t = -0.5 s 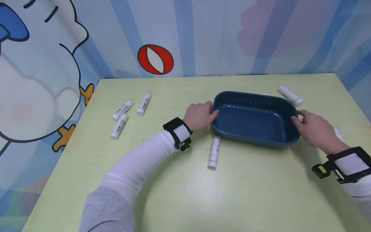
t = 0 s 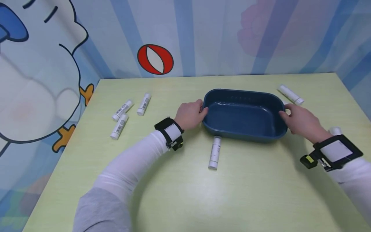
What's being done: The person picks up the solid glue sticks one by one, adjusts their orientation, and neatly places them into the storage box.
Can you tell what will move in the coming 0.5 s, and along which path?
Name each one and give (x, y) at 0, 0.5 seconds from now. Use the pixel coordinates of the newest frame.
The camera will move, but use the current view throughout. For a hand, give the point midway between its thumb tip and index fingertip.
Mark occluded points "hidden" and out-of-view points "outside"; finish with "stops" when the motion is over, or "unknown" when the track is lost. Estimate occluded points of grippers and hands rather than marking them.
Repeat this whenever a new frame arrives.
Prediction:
dark blue storage box: (245, 115) (233, 112)
left hand: (202, 112) (191, 112)
right hand: (273, 111) (259, 107)

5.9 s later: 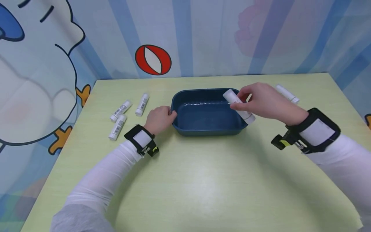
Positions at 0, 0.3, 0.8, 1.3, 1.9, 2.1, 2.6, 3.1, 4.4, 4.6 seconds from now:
white glue stick: (239, 106) (233, 104) (233, 112) (233, 116) (235, 118) stops
right hand: (230, 107) (226, 104) (226, 109) (226, 112) (227, 109) (227, 108) (227, 109) (227, 108) (286, 93) (294, 102)

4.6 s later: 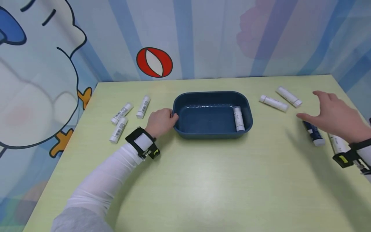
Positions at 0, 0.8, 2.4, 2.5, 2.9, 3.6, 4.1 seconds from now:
navy blue glue stick: (314, 131) (313, 131) (312, 127) (312, 125) (312, 116) (302, 102) (288, 96)
right hand: (297, 104) (303, 123) (299, 127) unknown

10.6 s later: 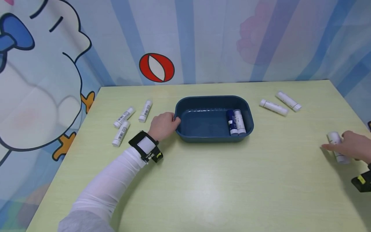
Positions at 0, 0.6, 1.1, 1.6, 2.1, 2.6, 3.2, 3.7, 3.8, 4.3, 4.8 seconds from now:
white glue stick: hidden hidden hidden hidden (299, 126) (272, 122) (239, 116) (228, 116) (227, 119) (226, 123) (225, 125)

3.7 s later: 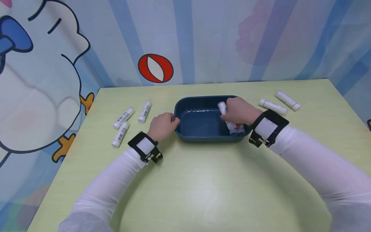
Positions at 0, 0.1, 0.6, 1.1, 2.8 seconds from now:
white glue stick: (227, 116) (226, 119) (225, 123) stops

